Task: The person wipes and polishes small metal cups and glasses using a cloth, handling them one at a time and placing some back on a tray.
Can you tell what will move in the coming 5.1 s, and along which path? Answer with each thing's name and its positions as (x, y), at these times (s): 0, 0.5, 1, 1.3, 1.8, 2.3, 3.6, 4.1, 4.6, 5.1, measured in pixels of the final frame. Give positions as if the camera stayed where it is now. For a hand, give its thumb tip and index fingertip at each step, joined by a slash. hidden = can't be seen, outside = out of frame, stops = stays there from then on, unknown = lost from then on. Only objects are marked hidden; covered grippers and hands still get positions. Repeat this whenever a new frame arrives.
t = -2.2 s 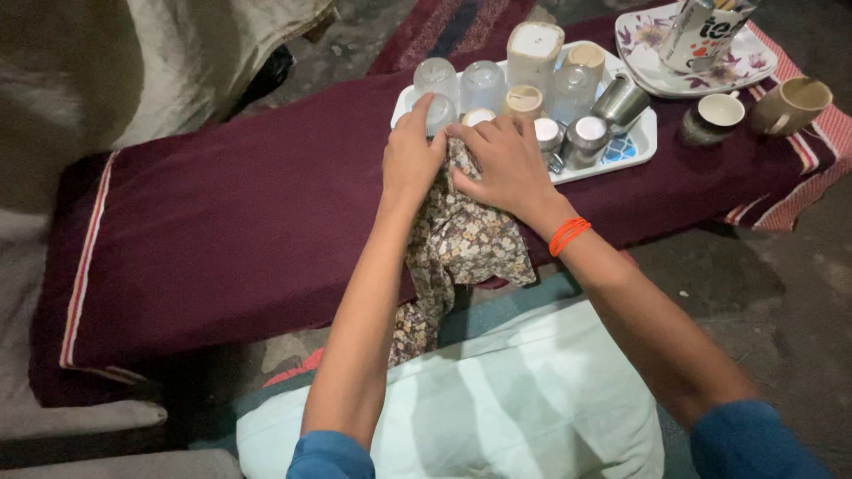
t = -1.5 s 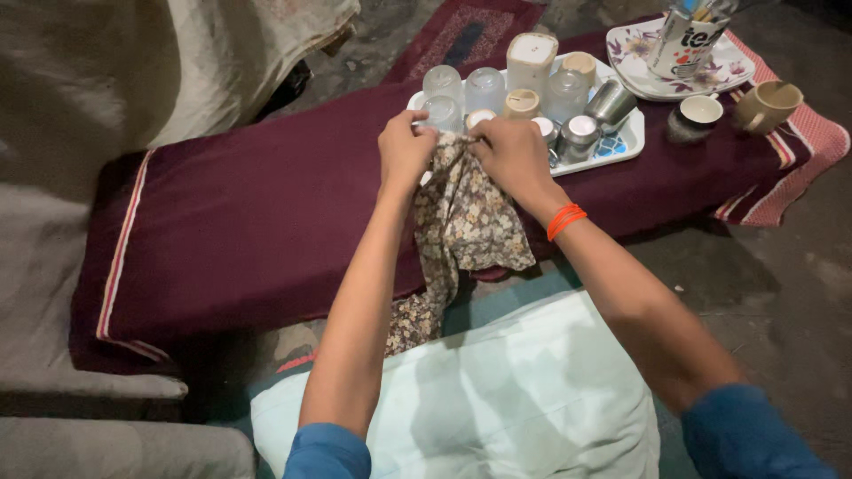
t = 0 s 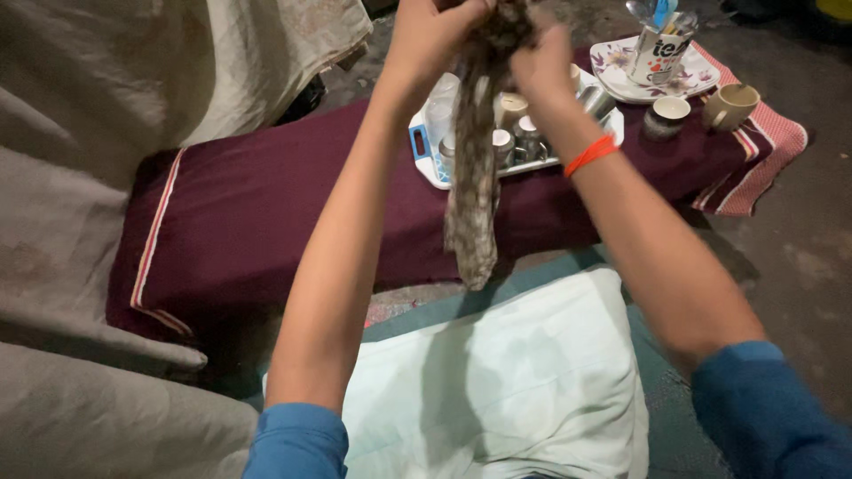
floral cloth: (479, 120) (505, 94) (523, 110) (505, 105) (486, 83) (387, 127) (391, 158) (413, 132) (485, 108) (504, 98)
left hand: (483, 5)/(482, 6) (491, 76)/(495, 61) (495, 72)/(496, 62) (480, 58)/(503, 62) (446, 48)/(450, 13) (356, 114)/(341, 89) (397, 180)/(362, 140) (405, 121)/(409, 133) (451, 129)/(444, 116) (468, 150)/(444, 121)
right hand: (506, 56)/(503, 19) (560, 2)/(519, 15) (541, 51)/(533, 37) (528, 44)/(526, 26) (475, 74)/(473, 74) (362, 136)/(363, 131) (398, 179)/(395, 131) (414, 164)/(414, 97) (497, 116)/(506, 74) (507, 122)/(521, 80)

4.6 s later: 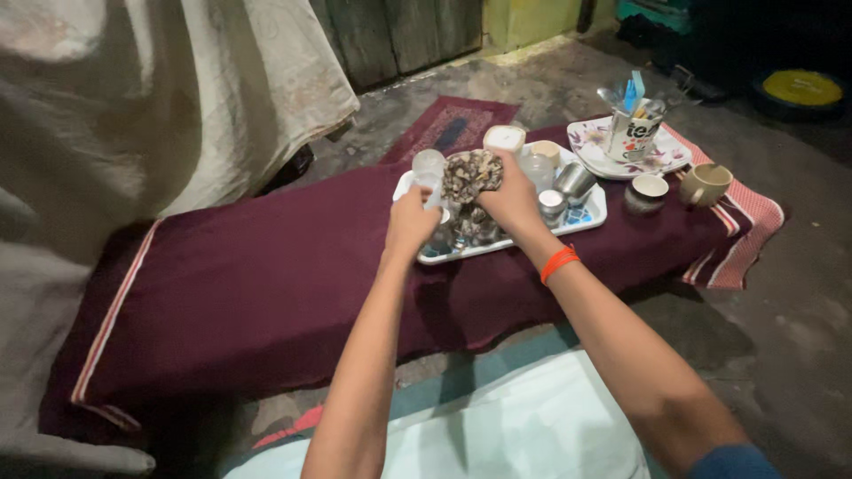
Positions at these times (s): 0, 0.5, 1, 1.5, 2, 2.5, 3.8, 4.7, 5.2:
floral cloth: (470, 181) (487, 172) (478, 166) (451, 136) (453, 154) (467, 160) (455, 168) (450, 150) (481, 141)
small steel cup with handle: (441, 232) (444, 216) (440, 181) (396, 148) (398, 147) (390, 157) (429, 153) (409, 171) (448, 198)
left hand: (437, 199)/(430, 185) (453, 219)/(429, 191) (422, 161)/(445, 175) (391, 134)/(403, 129) (423, 166)/(391, 127) (405, 143)/(388, 138) (420, 126)/(439, 150) (429, 147)/(423, 150) (484, 185)/(449, 140)
right hand: (481, 189)/(489, 150) (491, 196)/(504, 155) (499, 159)/(488, 149) (479, 125)/(474, 89) (482, 126)/(461, 120) (504, 119)/(481, 122) (445, 130)/(471, 122) (442, 125)/(439, 123) (486, 73)/(456, 106)

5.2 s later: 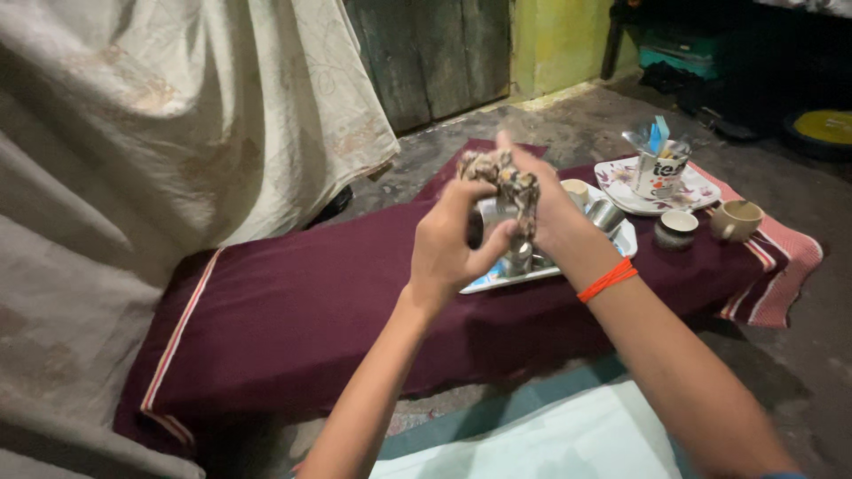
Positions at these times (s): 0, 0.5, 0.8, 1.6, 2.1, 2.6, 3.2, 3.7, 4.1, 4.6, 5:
floral cloth: (506, 184) (484, 205) (500, 202) (452, 192) (470, 203) (454, 209) (487, 154) (486, 182) (483, 143) (500, 160) (494, 139)
small steel cup with handle: (487, 224) (464, 171) (472, 180) (433, 190) (445, 196) (444, 191) (442, 185) (462, 194) (437, 175) (470, 184) (456, 163)
left hand: (509, 220)/(480, 183) (451, 151)/(446, 165) (442, 151)/(461, 172) (409, 175)/(454, 171) (411, 164)/(445, 174) (414, 169)/(434, 176) (465, 190)/(435, 172) (466, 216)/(457, 158) (468, 197)/(434, 155) (487, 211)/(464, 164) (438, 146)/(460, 146)
right hand: (510, 128)/(484, 155) (486, 152)/(482, 146) (517, 126)/(503, 146) (435, 207)/(433, 164) (457, 138)/(446, 155) (430, 159)/(431, 156) (512, 89)/(486, 106) (476, 118)/(459, 142) (510, 80)/(491, 83) (503, 102)/(482, 138) (529, 91)/(492, 106)

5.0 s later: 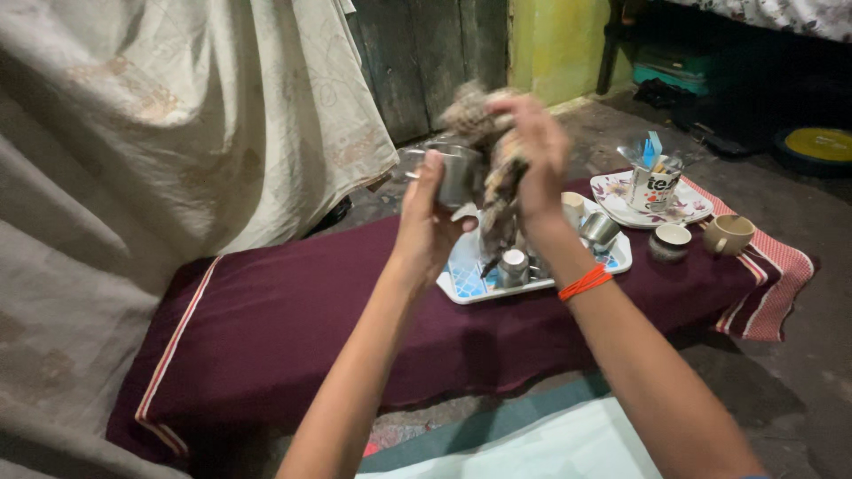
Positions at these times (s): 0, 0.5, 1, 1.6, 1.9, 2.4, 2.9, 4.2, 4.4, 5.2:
floral cloth: (493, 153) (499, 163) (469, 196) (444, 186) (420, 213) (448, 257) (451, 234) (446, 233) (454, 219) (440, 206)
small steel cup with handle: (455, 176) (463, 202) (450, 207) (400, 193) (386, 194) (426, 199) (416, 203) (413, 203) (422, 186) (404, 190)
left hand: (439, 160)/(459, 159) (429, 173)/(477, 192) (426, 162)/(469, 189) (369, 171)/(415, 178) (367, 178)/(412, 171) (421, 187)/(416, 178) (390, 165)/(430, 193) (380, 191)/(414, 183) (414, 188)/(409, 163) (398, 186)/(405, 178)
right hand: (525, 108)/(491, 122) (532, 92)/(502, 130) (470, 129)/(445, 141) (447, 164)/(446, 109) (440, 236)/(419, 154) (459, 242)/(435, 154) (466, 220)/(424, 135) (453, 237)/(435, 153) (454, 230)/(457, 139) (447, 193)/(445, 153)

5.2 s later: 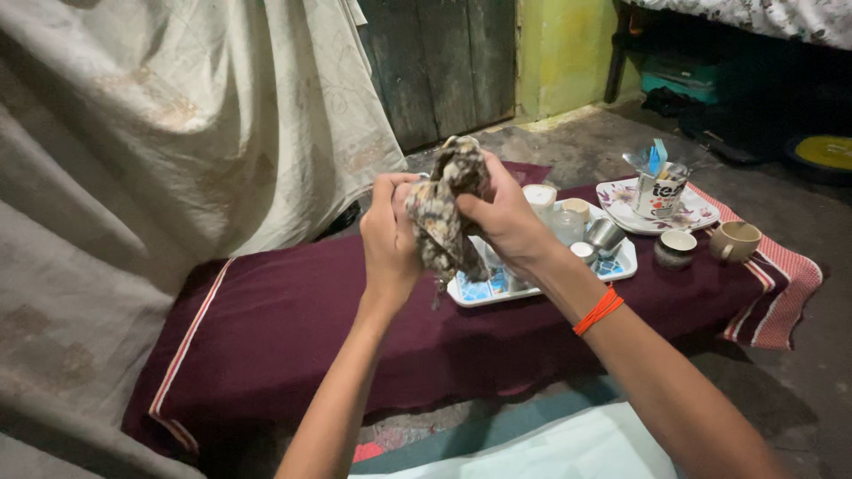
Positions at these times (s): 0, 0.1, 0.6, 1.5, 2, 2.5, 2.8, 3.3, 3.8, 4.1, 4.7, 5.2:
floral cloth: (445, 210) (443, 210) (438, 234) (456, 187) (495, 145) (439, 169) (462, 170) (448, 186) (470, 179) (455, 189) (484, 166) (448, 194)
small steel cup with handle: (410, 194) (411, 189) (419, 193) (418, 197) (423, 202) (416, 205) (411, 208) (410, 203) (410, 199) (409, 197) (454, 219) hidden
left hand: (404, 191)/(412, 183) (396, 180)/(413, 191) (398, 169)/(431, 196) (398, 176)/(421, 170) (389, 173)/(421, 185) (414, 193)/(421, 191) (379, 177)/(399, 180) (408, 207)/(417, 219) (421, 193)/(474, 199) (382, 177)/(435, 186) (429, 191)/(445, 185) (402, 176)/(433, 176)
right hand: (452, 198)/(450, 160) (448, 212)/(452, 149) (433, 237)/(461, 157) (469, 180)/(460, 167) (520, 145)/(511, 137) (446, 160)/(444, 146) (468, 160)/(460, 146) (433, 183)/(430, 179) (454, 174)/(474, 155) (429, 192)/(455, 142) (471, 113)/(466, 132) (437, 140)/(430, 150)

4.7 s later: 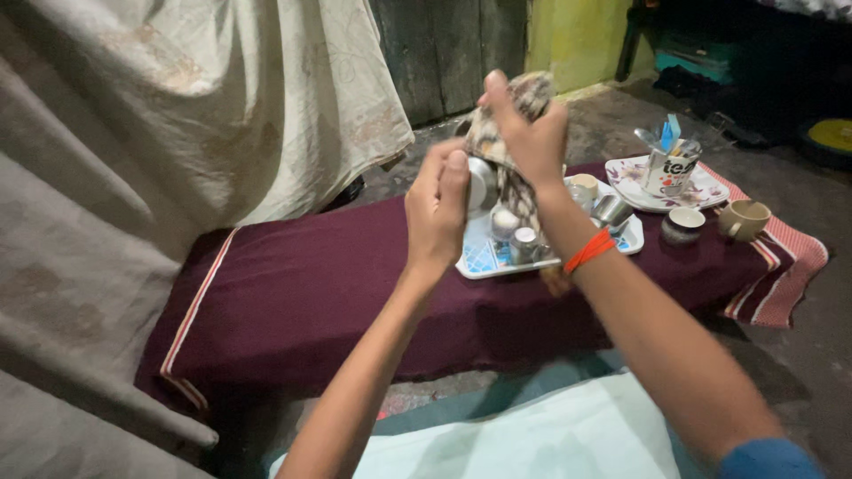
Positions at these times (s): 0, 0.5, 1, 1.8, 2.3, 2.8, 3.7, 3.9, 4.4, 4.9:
floral cloth: (503, 133) (467, 160) (452, 143) (496, 137) (549, 134) (451, 141) (470, 118) (455, 161) (481, 154) (441, 170)
small steel cup with handle: (473, 186) hidden hidden (429, 153) (465, 156) (418, 161) (442, 180) (429, 187) (437, 184) (420, 202)
left hand: (450, 156)/(463, 153) (420, 142)/(450, 143) (418, 142)/(414, 130) (409, 142)/(404, 131) (421, 144)/(420, 129) (395, 150)/(410, 132) (412, 173)/(410, 159) (403, 173)/(406, 155) (404, 175)/(412, 154) (405, 184)/(406, 171)
right hand: (493, 76)/(486, 98) (459, 102)/(449, 114) (437, 119)/(442, 108) (490, 117)/(492, 95) (559, 71)/(527, 69) (432, 120)/(437, 105) (455, 107)/(460, 95) (457, 126)/(450, 100) (464, 122)/(474, 124) (442, 138)/(436, 126)

